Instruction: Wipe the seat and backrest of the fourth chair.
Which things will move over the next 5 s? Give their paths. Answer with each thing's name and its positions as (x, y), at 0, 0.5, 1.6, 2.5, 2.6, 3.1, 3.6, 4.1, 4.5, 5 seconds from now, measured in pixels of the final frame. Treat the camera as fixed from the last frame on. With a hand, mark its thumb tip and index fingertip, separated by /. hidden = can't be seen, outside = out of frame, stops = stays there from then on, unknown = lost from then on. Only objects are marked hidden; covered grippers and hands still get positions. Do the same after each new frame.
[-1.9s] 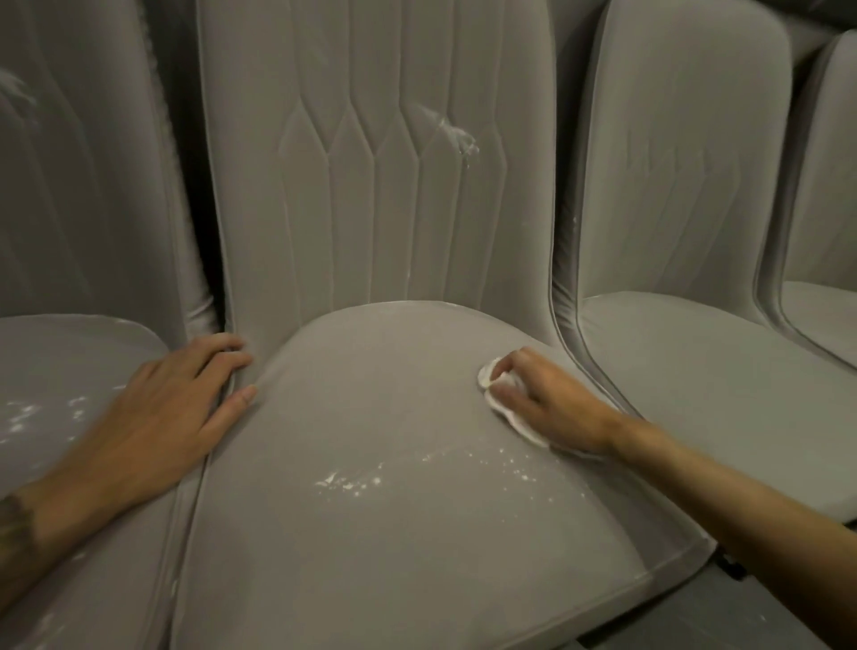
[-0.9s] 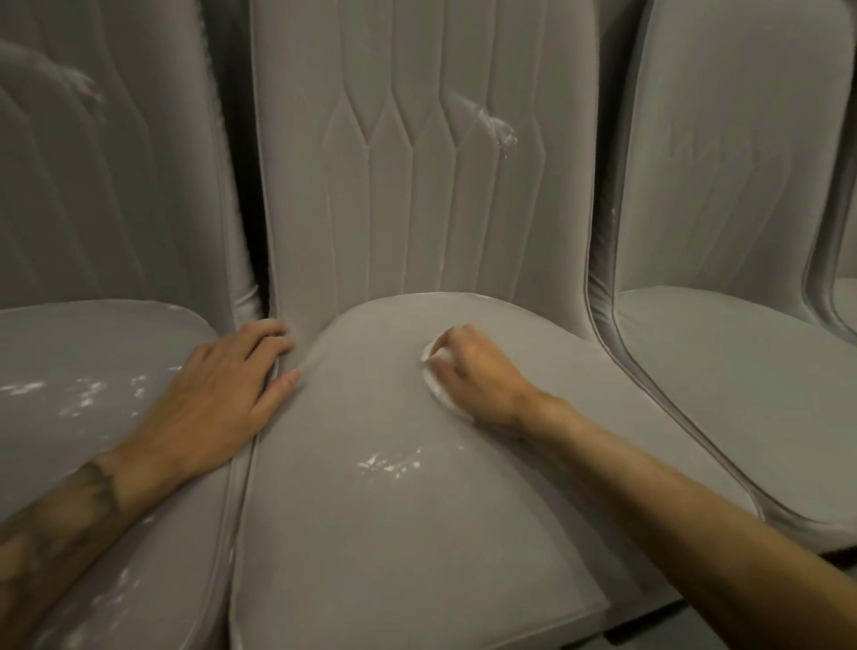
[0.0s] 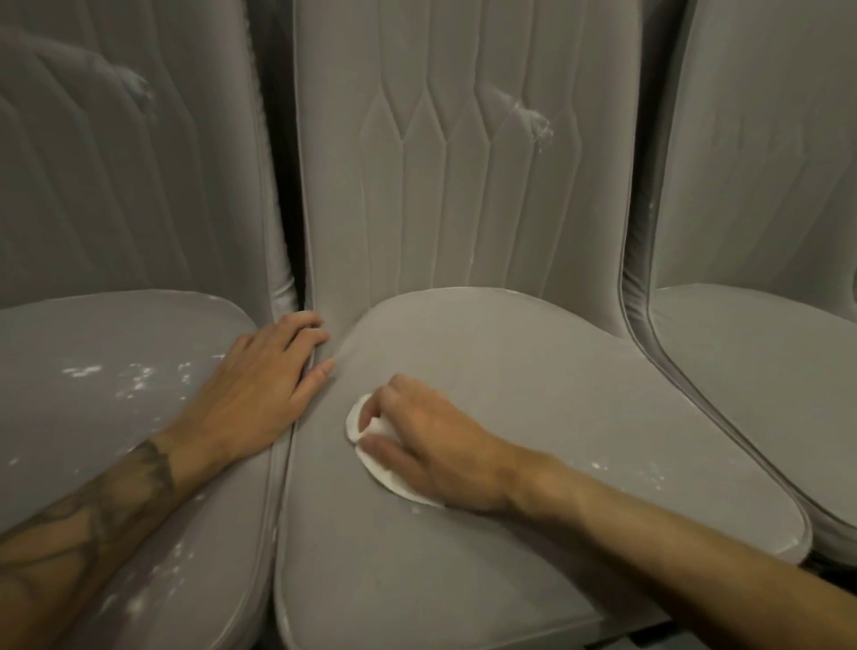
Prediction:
white cleaning wipe: (382, 458) (377, 414) (302, 544) (349, 534) (343, 492) (375, 472) (369, 486) (405, 511) (432, 498) (532, 495)
left hand: (327, 362)/(322, 344) (300, 358)/(321, 336) (301, 357)/(319, 333) (309, 359)/(318, 336) (310, 360)/(317, 336) (324, 379)/(323, 356) (334, 393)/(326, 364) (338, 397)/(327, 369) (343, 390)/(330, 366) (345, 391)/(329, 366)
right hand: (367, 436)/(364, 434) (362, 391)/(358, 387) (280, 518)/(286, 500) (333, 490)/(337, 473) (336, 447)/(345, 435) (380, 443)/(391, 435) (369, 466)/(378, 459) (398, 486)/(405, 470) (431, 478)/(434, 469) (525, 460)/(520, 454)

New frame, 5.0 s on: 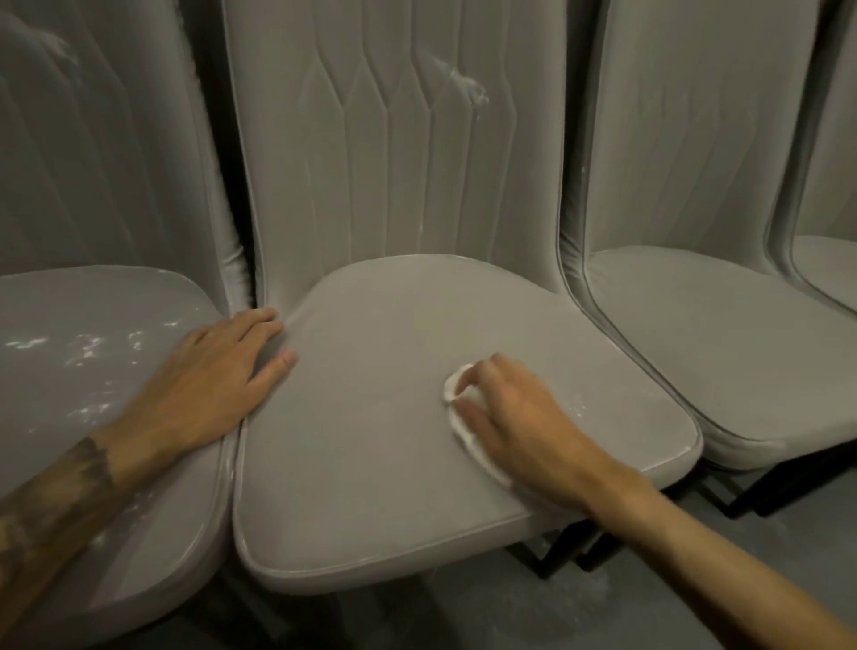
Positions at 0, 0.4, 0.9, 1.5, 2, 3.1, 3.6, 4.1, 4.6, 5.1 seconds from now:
white cleaning wipe: (466, 426) (433, 442) (522, 396) (552, 379) (567, 414) (582, 343) (601, 364) (646, 414) (514, 466) (399, 483)
left hand: (293, 349)/(280, 330) (292, 355)/(280, 332) (294, 350)/(281, 331) (292, 350)/(279, 332) (291, 350)/(275, 332) (290, 353)/(276, 335) (282, 354)/(277, 337) (284, 358)/(285, 337) (274, 349)/(266, 338) (251, 374)/(240, 359)
right hand: (459, 396)/(456, 393) (428, 417)/(425, 410) (510, 371)/(511, 369) (545, 364)/(545, 360) (558, 394)/(557, 391) (569, 316)/(574, 332) (592, 340)/(595, 346) (642, 398)/(639, 395) (512, 456)/(511, 451) (406, 493)/(412, 504)

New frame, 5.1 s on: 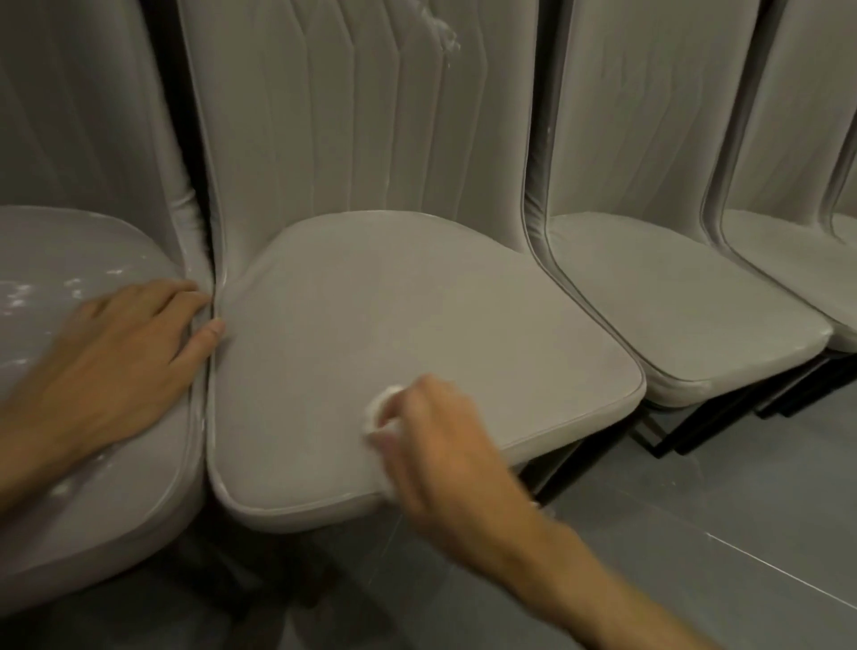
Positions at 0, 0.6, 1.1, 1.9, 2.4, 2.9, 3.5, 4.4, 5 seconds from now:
white cleaning wipe: (382, 422) (194, 470) (237, 489) (261, 377) (268, 302) (451, 245) (401, 229) (303, 243) (306, 244)
left hand: (215, 325)/(200, 312) (201, 315)/(199, 307) (177, 308)/(183, 305) (187, 316)/(191, 310) (197, 315)/(199, 297) (224, 265)/(216, 258) (239, 266)/(220, 260) (245, 264)/(225, 257) (238, 258)/(222, 253)
right hand: (389, 431)/(394, 442) (189, 483)/(207, 473) (207, 411)/(229, 403) (232, 316)/(251, 311) (257, 256)/(276, 254) (456, 223)/(479, 223) (413, 202)/(412, 210) (312, 211)/(307, 218) (311, 214)/(306, 217)

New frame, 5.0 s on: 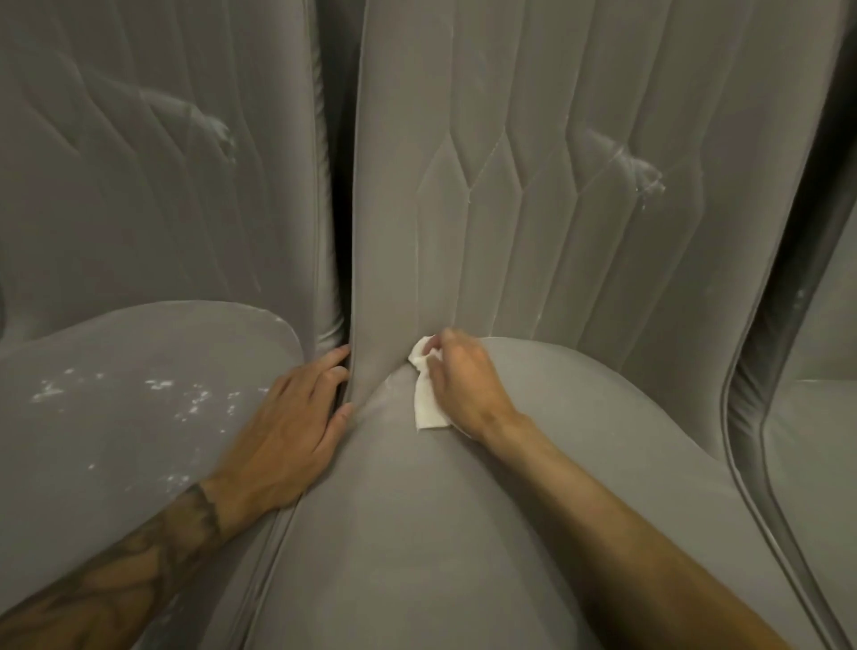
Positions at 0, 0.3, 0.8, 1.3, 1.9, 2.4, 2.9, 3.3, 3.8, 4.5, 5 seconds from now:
white cleaning wipe: (427, 385) (387, 442) (524, 408) (304, 471) (472, 315) outside (678, 69) outside (677, 155) (662, 275) (643, 271)
left hand: (350, 409)/(346, 389) (345, 407)/(344, 392) (345, 403)/(348, 391) (316, 376)/(337, 370) (393, 267)/(382, 212) (409, 175)/(389, 107) stops
right hand: (439, 355)/(435, 354) (388, 400)/(380, 393) (551, 388)/(534, 394) (326, 430)/(323, 421) (481, 307)/(475, 298) outside (689, 39)/(710, 32) outside (677, 127)/(695, 121) (657, 253)/(658, 246) (639, 255)/(645, 234)

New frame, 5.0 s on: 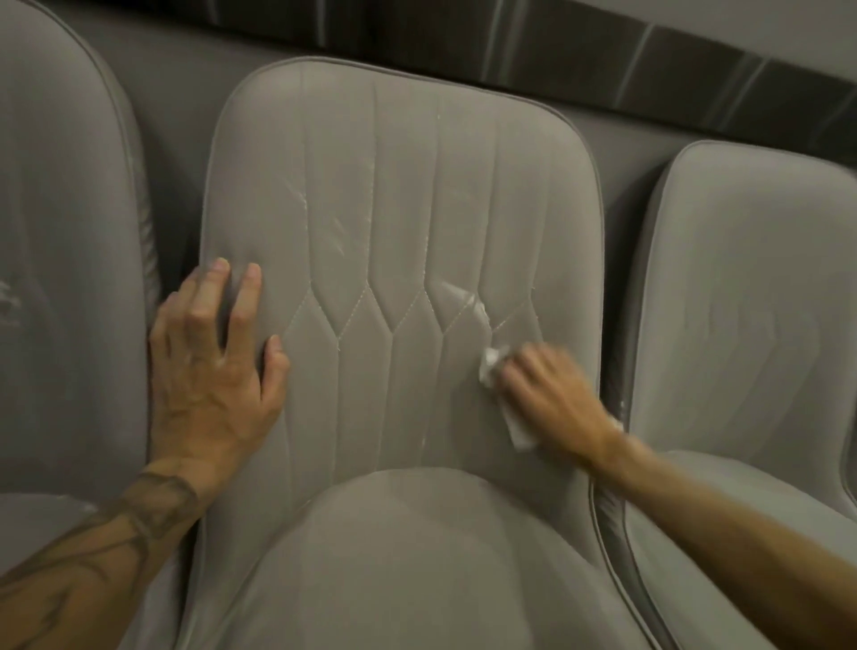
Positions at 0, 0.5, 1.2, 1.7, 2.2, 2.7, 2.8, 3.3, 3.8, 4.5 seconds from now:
white cleaning wipe: (506, 397) (477, 297) (462, 254) (456, 223) (439, 227) (438, 210) (409, 333) (408, 241) (411, 184) (390, 417)
right hand: (500, 382)/(502, 363) (472, 283)/(479, 269) (468, 233)/(479, 230) (460, 199)/(473, 199) (447, 201)/(462, 206) (450, 187)/(462, 188) (408, 313)/(415, 305) (416, 217)/(427, 217) (423, 153)/(436, 155) (388, 408)/(387, 398)

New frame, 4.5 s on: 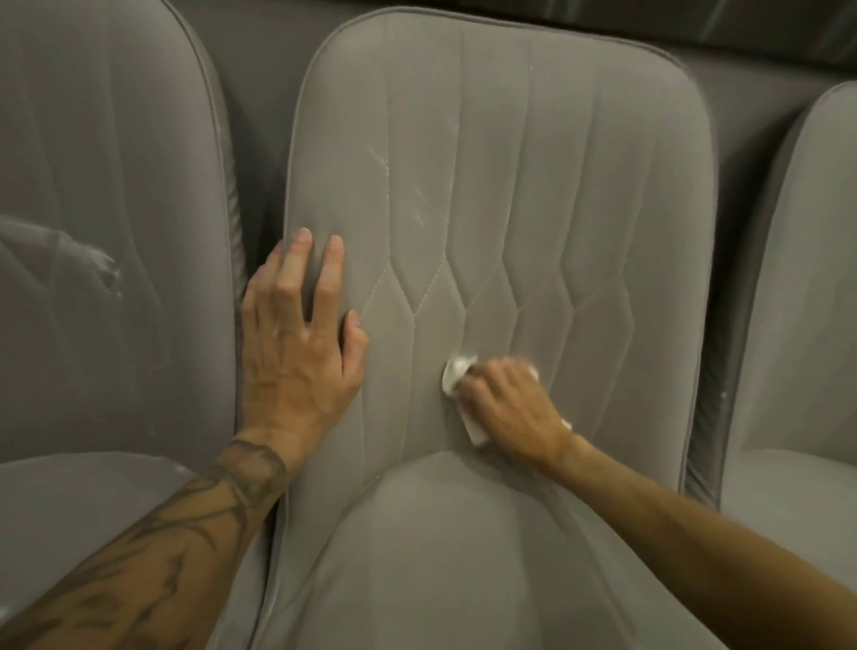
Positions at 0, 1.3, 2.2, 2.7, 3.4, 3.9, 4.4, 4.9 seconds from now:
white cleaning wipe: (467, 398) (446, 137) (454, 157) (433, 317) (434, 313) (409, 177) (420, 75) (392, 384)
right hand: (465, 389)/(464, 378) (456, 101)/(469, 104) (463, 121)/(474, 126) (437, 299)/(444, 293) (436, 299)/(439, 285) (405, 141)/(423, 139) (426, 21)/(444, 27) (389, 366)/(396, 356)

